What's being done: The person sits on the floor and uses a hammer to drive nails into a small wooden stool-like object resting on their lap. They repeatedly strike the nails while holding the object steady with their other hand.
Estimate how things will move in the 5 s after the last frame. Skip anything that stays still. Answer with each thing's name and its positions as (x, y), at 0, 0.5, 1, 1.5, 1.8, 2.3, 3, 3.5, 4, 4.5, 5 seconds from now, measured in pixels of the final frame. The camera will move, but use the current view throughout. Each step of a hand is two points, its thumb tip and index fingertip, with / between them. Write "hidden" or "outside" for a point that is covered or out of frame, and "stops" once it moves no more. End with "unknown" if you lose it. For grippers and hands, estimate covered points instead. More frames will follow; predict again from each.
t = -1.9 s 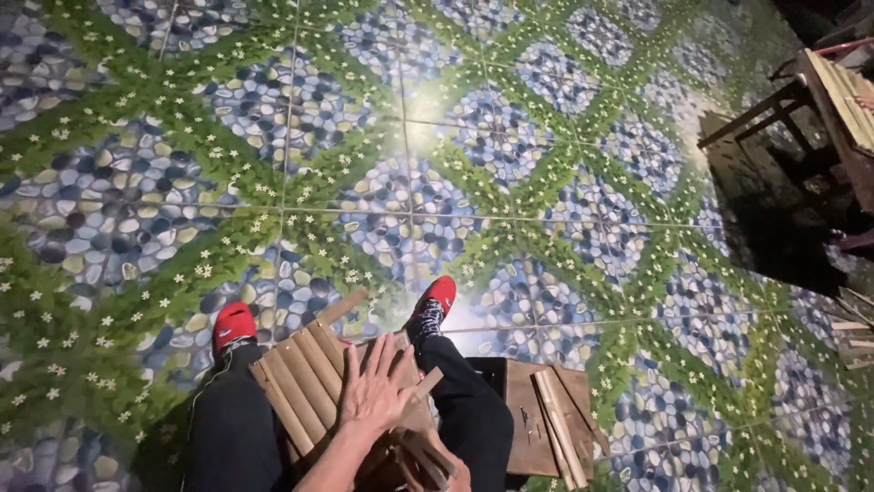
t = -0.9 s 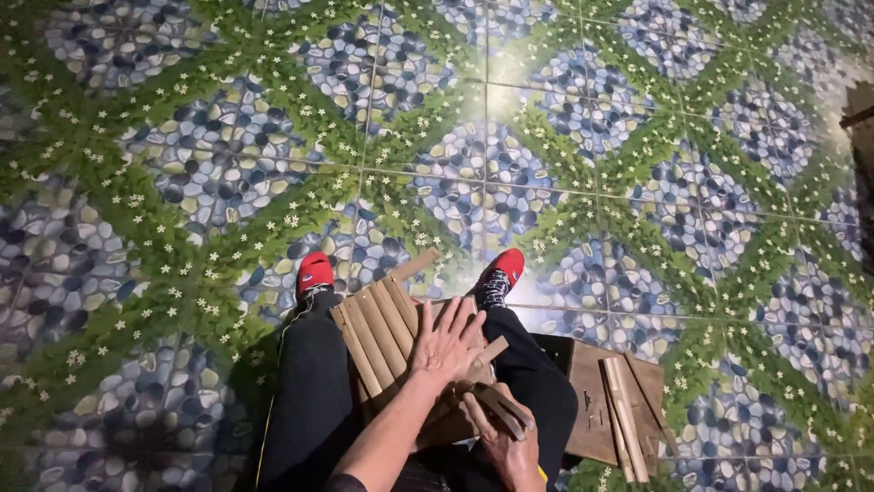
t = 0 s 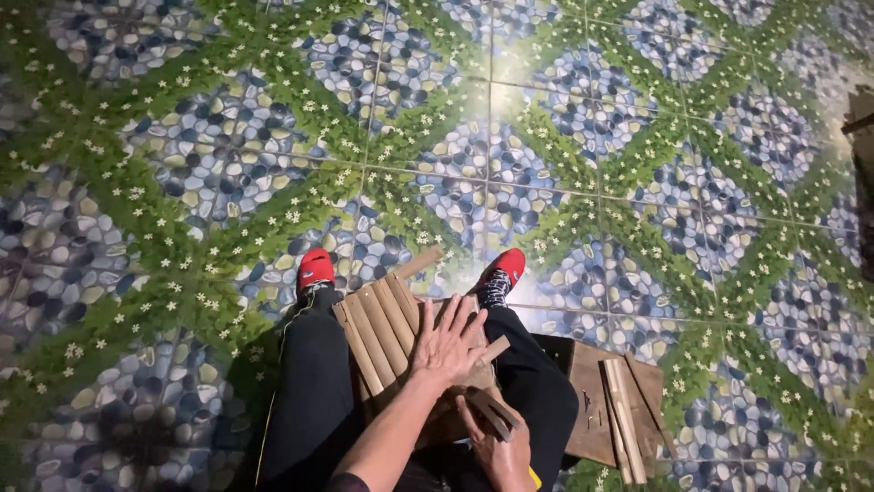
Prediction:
left hand: (487, 346)/(486, 309) (486, 347)/(485, 309) (485, 347)/(486, 311) (483, 354)/(506, 331) (491, 365)/(504, 329) (490, 365)/(504, 329) (490, 362)/(503, 326) (491, 361)/(501, 326) (492, 358)/(501, 324) (491, 354)/(499, 324) (485, 346)/(486, 307)
right hand: (459, 402)/(466, 396) (463, 401)/(477, 406) (458, 400)/(460, 395) (484, 415)/(469, 396) (458, 399)/(464, 395) (465, 404)/(478, 401) (460, 401)/(474, 404) stops

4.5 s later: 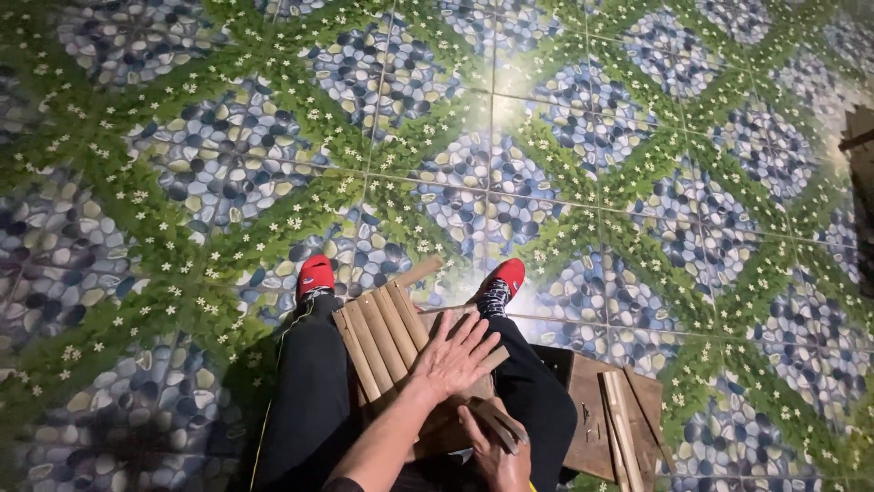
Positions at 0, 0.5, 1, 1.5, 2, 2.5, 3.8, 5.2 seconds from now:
claw hammer: (497, 424) (493, 424) (501, 427) (488, 424) (492, 431) (491, 425) (515, 450) (507, 444)
bamboo slat panel: (389, 340) (391, 342) (390, 342) (390, 342) (390, 343) (391, 342) (398, 364) (404, 356)
left hand: (490, 364)/(498, 335) (485, 356)/(486, 317) (485, 357)/(485, 318) (484, 355)/(486, 318) (484, 356)/(486, 319) (483, 356)/(486, 318) (395, 382)/(357, 342) (389, 374)/(348, 338)
right hand: (460, 409)/(473, 417) (458, 410)/(467, 412) (473, 423)/(463, 405) (471, 428)/(454, 410) (464, 420)/(475, 416) (478, 435)/(458, 409) (489, 432)/(492, 426) (483, 432)/(489, 429)

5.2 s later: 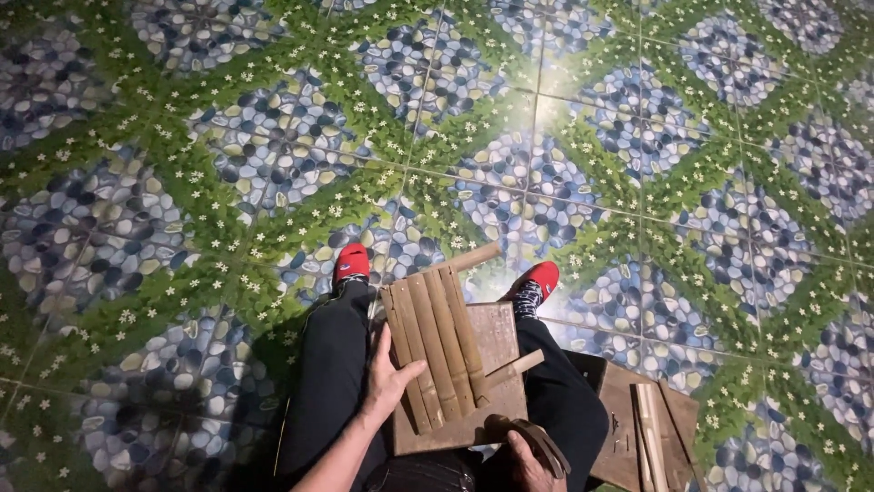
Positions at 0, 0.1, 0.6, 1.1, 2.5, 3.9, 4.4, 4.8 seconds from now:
bamboo slat panel: (437, 346) (437, 346) (437, 348) (438, 348) (439, 359) (451, 368) (444, 353) (437, 351)
left hand: (422, 362)/(384, 323) (423, 362)/(385, 324) (425, 364)/(393, 323) (416, 358)/(392, 327) (413, 353)/(413, 342) (441, 373)/(442, 382) (417, 350)/(401, 326) (417, 353)/(397, 323)
right hand: (511, 429)/(516, 427) (506, 461)/(508, 428) (510, 427)/(516, 427) stops

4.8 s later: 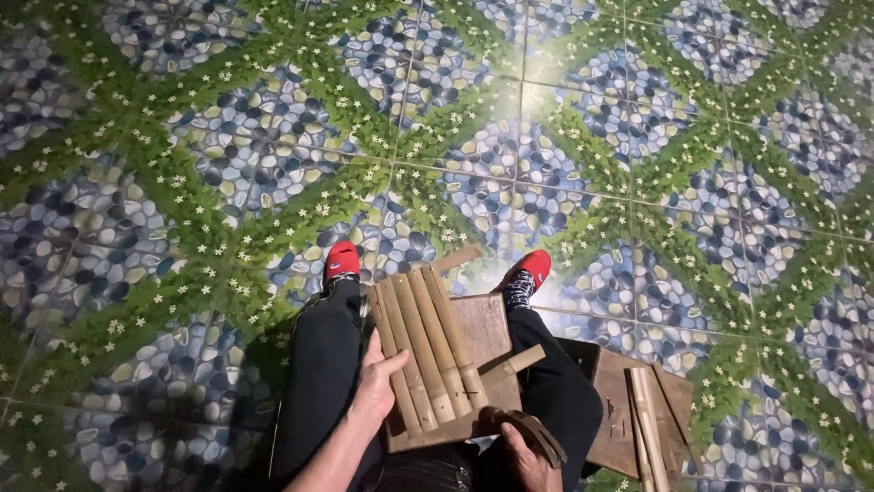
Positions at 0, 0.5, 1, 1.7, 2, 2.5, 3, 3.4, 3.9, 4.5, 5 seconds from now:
claw hammer: (530, 435) (530, 434) (530, 434) (528, 434) (525, 435) (511, 442) (519, 430) (520, 432) (512, 427) (526, 426) (516, 428)
left hand: (407, 351)/(386, 321) (410, 356)/(381, 327) (411, 365)/(375, 327) (485, 380)/(493, 336) (508, 371)/(509, 329) (509, 372)/(517, 337) (502, 364)/(515, 335) (505, 367)/(517, 334) stops
right hand: (505, 419)/(507, 417) (504, 420)/(507, 417) (504, 420)/(506, 417) (501, 420)/(504, 413) (499, 423)/(509, 414) (488, 429)/(486, 413) (491, 414)/(502, 425) (487, 413)/(500, 419) (484, 414)/(489, 402) (497, 413)/(505, 415) (481, 412)/(491, 414)

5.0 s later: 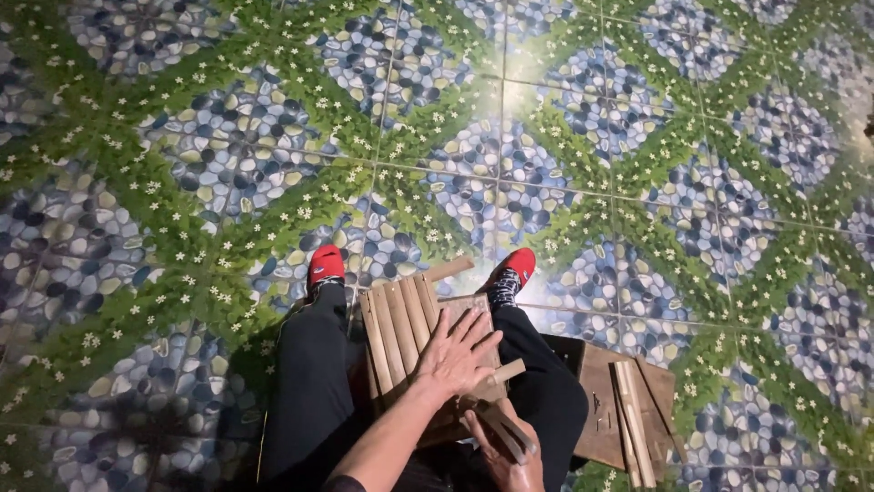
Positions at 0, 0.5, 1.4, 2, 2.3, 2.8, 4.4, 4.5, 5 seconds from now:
left hand: (496, 370)/(503, 332) (497, 371)/(503, 332) (497, 371)/(505, 336) (498, 367)/(514, 333) (502, 371)/(516, 335) (502, 369)/(512, 332) (479, 367)/(486, 332) stops
right hand: (469, 415)/(479, 417) (466, 418)/(475, 396) (464, 416)/(473, 408) (471, 412)/(483, 420) (469, 415)/(480, 407) (468, 422)/(475, 421) (472, 420)/(469, 398) (467, 412)/(481, 397) (467, 419)/(471, 405)

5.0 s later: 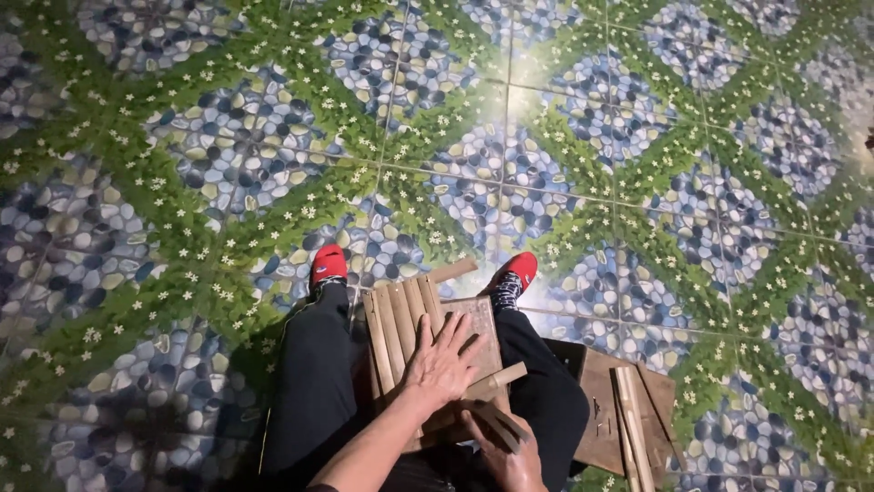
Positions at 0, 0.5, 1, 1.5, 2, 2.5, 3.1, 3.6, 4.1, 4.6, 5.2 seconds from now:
claw hammer: (498, 425) (516, 426) (518, 434) (503, 426) (516, 429) (503, 430) (520, 437) (516, 435) (507, 440) (503, 437) (501, 436)
left hand: (482, 368)/(488, 334) (478, 364)/(488, 331) (443, 447)/(471, 380) (434, 440)/(466, 388) (434, 437)/(464, 388) (435, 436)/(465, 387) (440, 415)/(469, 385) (446, 411)/(473, 383) (469, 417)/(476, 386) (450, 410)/(478, 386) (462, 411)/(480, 386)
right hand: (469, 419)/(474, 406) (479, 424)/(476, 413) (488, 424)/(486, 418) (482, 427)/(469, 408) (476, 422)/(479, 409) (479, 424)/(473, 418) (487, 417)/(496, 430) (480, 419)/(490, 429) (471, 424)/(488, 432) (468, 426)/(477, 419) (475, 432)/(489, 411)

